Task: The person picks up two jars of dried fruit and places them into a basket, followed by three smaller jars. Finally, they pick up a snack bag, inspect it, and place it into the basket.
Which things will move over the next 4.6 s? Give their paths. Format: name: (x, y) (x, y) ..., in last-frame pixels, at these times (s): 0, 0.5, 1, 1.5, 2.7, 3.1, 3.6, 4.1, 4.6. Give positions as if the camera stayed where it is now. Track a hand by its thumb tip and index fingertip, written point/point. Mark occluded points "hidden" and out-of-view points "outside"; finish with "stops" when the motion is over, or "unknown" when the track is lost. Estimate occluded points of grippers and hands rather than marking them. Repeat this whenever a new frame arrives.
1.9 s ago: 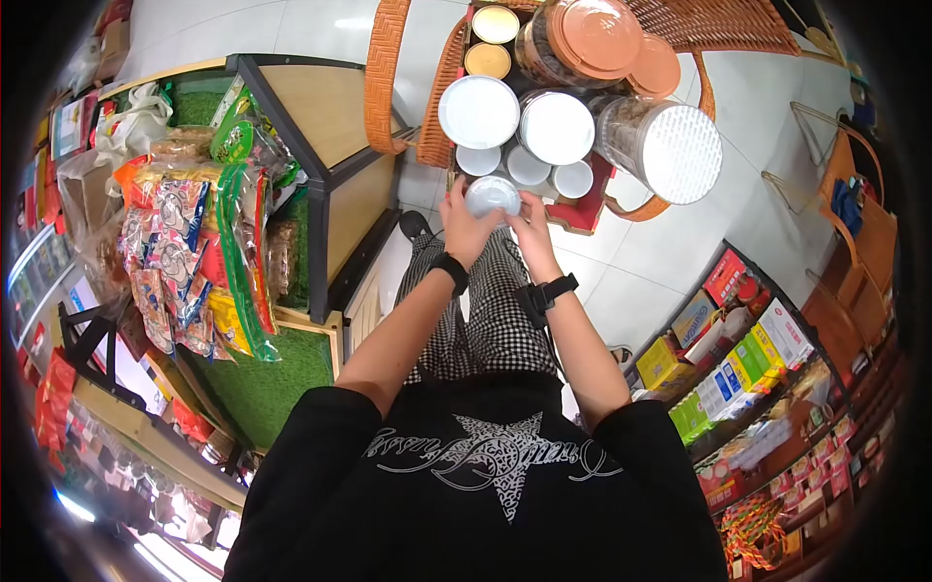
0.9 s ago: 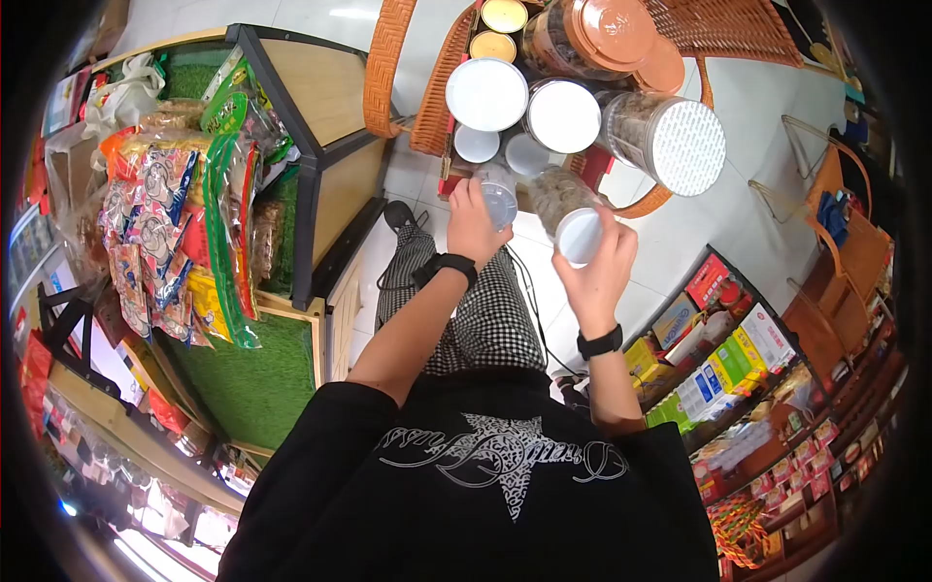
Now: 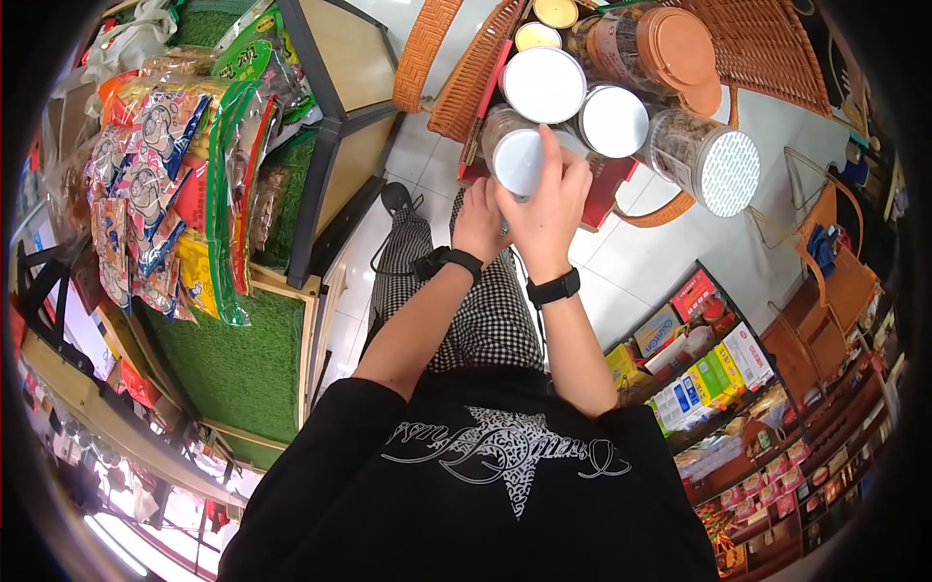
small clear jar with silver top: (518, 204) (536, 203) (554, 201) (585, 166) stops
left hand: (516, 231)/(492, 177) (511, 216)/(501, 182) (559, 238)/(548, 189) (577, 236)/(585, 189) (372, 462)/(357, 445) (401, 503)/(392, 498) (360, 511)/(354, 507) (311, 499)/(306, 494) (260, 479)/(250, 471)
right hand: (505, 180)/(548, 131) (509, 184)/(563, 134) (573, 216)/(570, 206) (586, 185)/(589, 172) (404, 344)/(398, 328) (363, 465)/(354, 457) (306, 480)/(300, 472) (269, 463)/(262, 455) (263, 450)/(256, 439)

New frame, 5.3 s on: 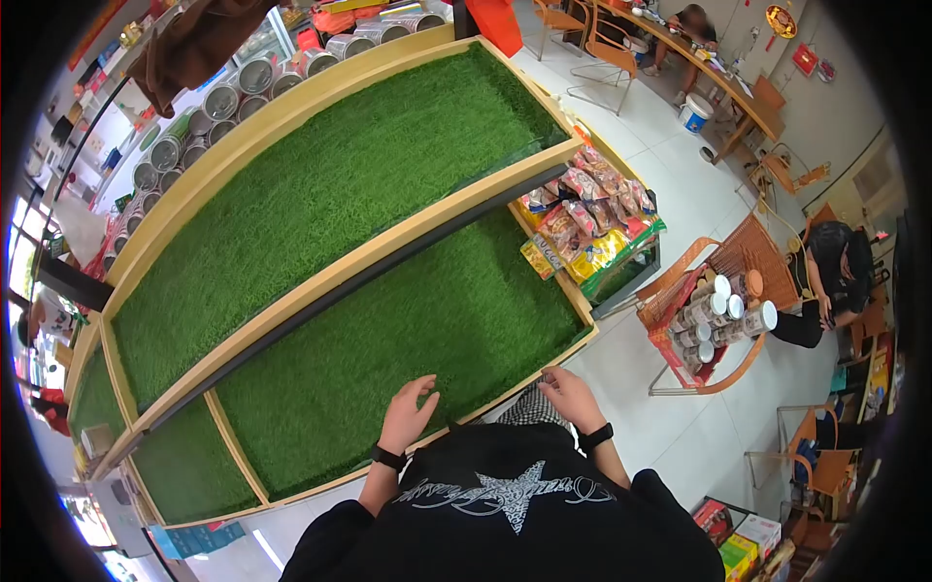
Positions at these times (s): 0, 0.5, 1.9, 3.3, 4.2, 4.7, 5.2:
red snack bag: (558, 230) (558, 230) (599, 215) (489, 485) outside (368, 581) outside
left hand: (436, 397)/(432, 379) (517, 318)/(509, 302) (610, 202)/(610, 204) (519, 541)/(509, 536) outside outside outside
right hand: (542, 386)/(546, 374) (597, 294)/(598, 284) (643, 241)/(623, 234) (530, 539)/(508, 533) outside outside outside

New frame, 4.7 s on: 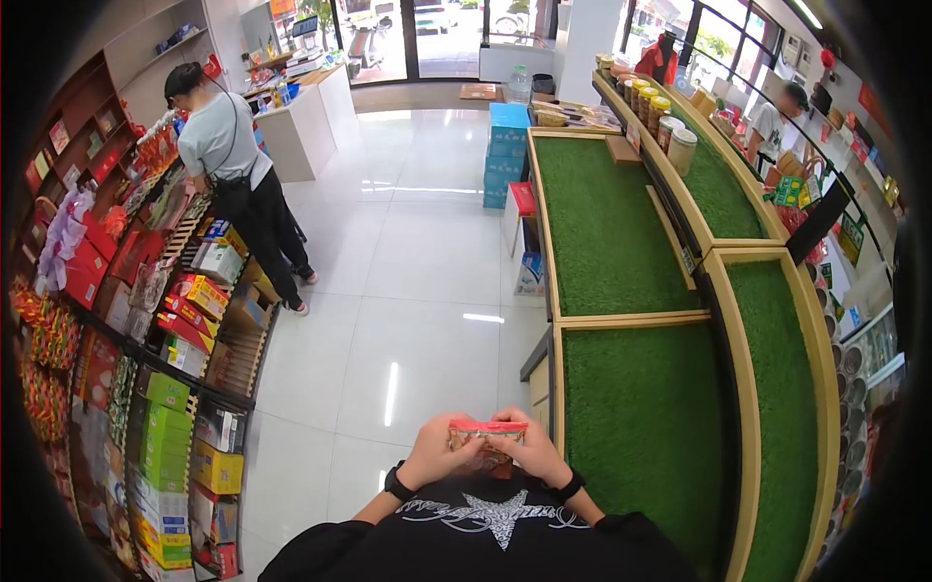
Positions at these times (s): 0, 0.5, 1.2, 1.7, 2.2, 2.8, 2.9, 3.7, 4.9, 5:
red snack bag: (486, 439) (487, 350) (425, 226) (442, 166) (485, 141) (473, 110) (462, 103) (462, 88) (555, 95) (559, 94)
left hand: (481, 439)/(474, 429) (483, 339)/(482, 333) (416, 242)/(419, 243) (437, 183)/(437, 185) (479, 149)/(480, 156) (464, 117)/(465, 121) (459, 105)/(461, 110) (457, 90)/(459, 96) (552, 93)/(557, 98) (555, 91)/(559, 96)
right hand: (489, 439)/(491, 425) (510, 329)/(502, 338) (431, 220)/(433, 223) (442, 178)/(445, 180) (485, 158)/(485, 164) (470, 115)/(471, 119) (462, 109)/(463, 112) (467, 88)/(466, 92) (555, 101)/(562, 106) (559, 101)/(566, 106)

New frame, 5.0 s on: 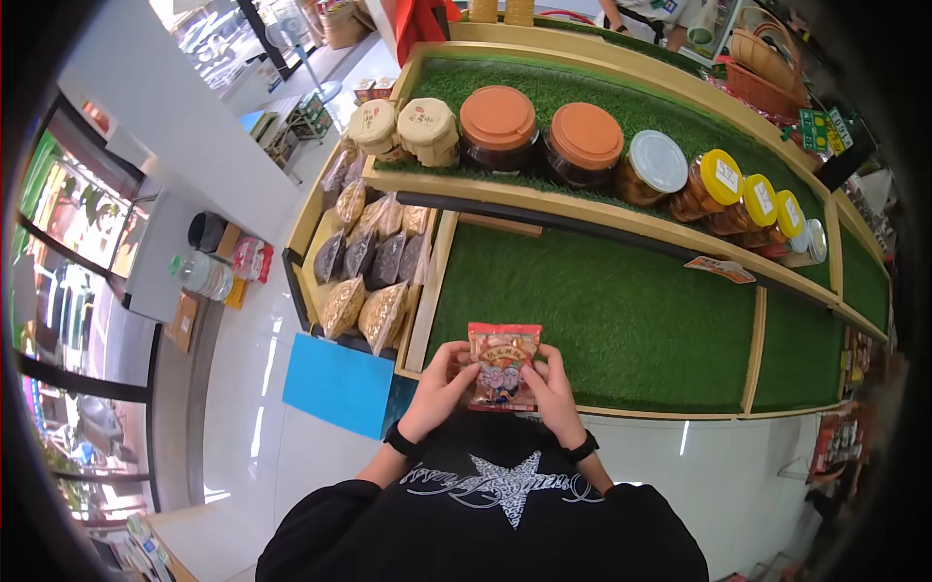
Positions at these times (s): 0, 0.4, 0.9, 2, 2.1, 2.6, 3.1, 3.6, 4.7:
red snack bag: (502, 365) (467, 330) (478, 283) (479, 282) (479, 282) (479, 282) (479, 282) hidden hidden
left hand: (476, 367)/(473, 350) (452, 338)/(457, 323) (463, 285)/(471, 275) (557, 422)/(563, 414) (585, 450)/(591, 442) (665, 573)/(670, 579) (739, 551)/(743, 559) (763, 495)/(764, 496) (801, 517)/(802, 516)
right hand: (522, 371)/(526, 350) (479, 350)/(491, 335) (484, 295)/(497, 284) (587, 481)/(593, 472) (609, 510)/(615, 501) outside outside (724, 571)/(725, 572) (772, 566)/(772, 566)

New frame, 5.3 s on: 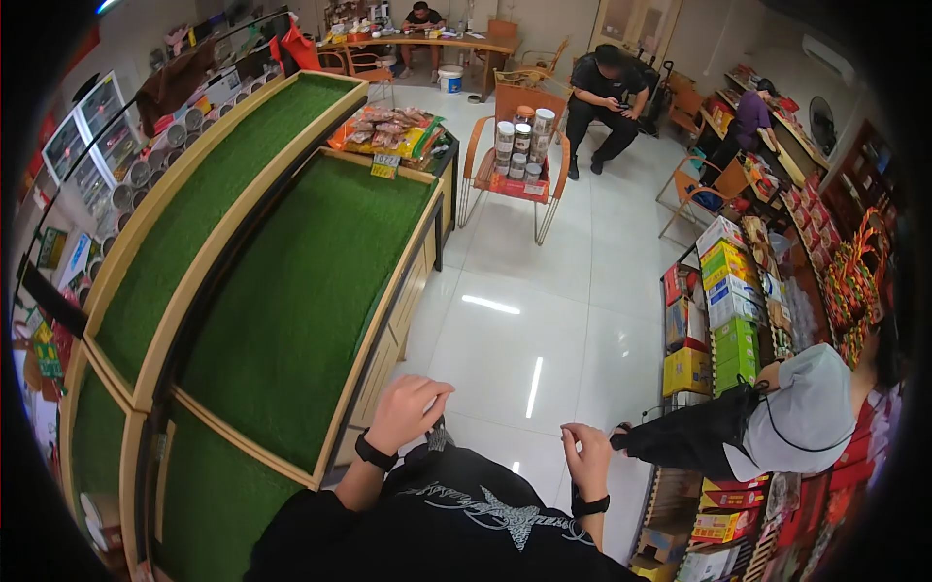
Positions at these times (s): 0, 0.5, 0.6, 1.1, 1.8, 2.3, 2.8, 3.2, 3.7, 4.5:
blue and pink walnut bag: hidden hidden hidden hidden (380, 115) (380, 115) (380, 115) (380, 115) (389, 107) (423, 100)
left hand: (444, 396)/(447, 392) (399, 306)/(403, 302) (390, 302)/(392, 298) (428, 223)/(429, 220) (486, 163)/(487, 161) (433, 114)/(433, 112) (406, 117)/(403, 115) (396, 113)/(387, 114) (390, 114)/(386, 114) (427, 102)/(423, 109)
right hand: (567, 432)/(567, 431) (512, 333)/(513, 332) (503, 322)/(504, 322) (512, 224)/(512, 224) (546, 184)/(546, 183) (488, 125)/(487, 124) (448, 116)/(447, 115) (402, 110)/(396, 110) (400, 99)/(393, 104) (424, 95)/(416, 99)

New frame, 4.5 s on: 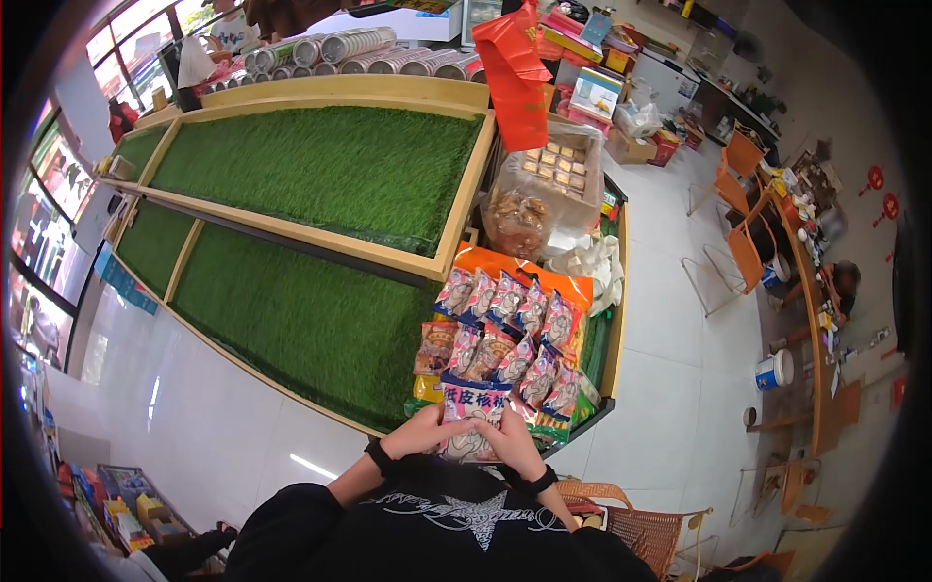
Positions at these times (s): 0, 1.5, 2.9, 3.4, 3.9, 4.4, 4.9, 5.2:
blue and pink walnut bag: (473, 418) (186, 481) (133, 379) (94, 382) (95, 380) (87, 341) (85, 316) (82, 313)
left hand: (468, 427)/(471, 417) (186, 487)/(194, 488) (131, 386)/(138, 386) (94, 386)/(101, 385) (94, 389)/(98, 387) (85, 348)/(88, 349) (82, 321)/(83, 321) (80, 320)/(82, 324)
right hand: (473, 420)/(483, 402) (194, 499)/(198, 484) (138, 385)/(144, 386) (97, 383)/(104, 384) (97, 383)/(104, 388) (89, 345)/(96, 346) (89, 325)/(91, 325) (83, 318)/(86, 320)

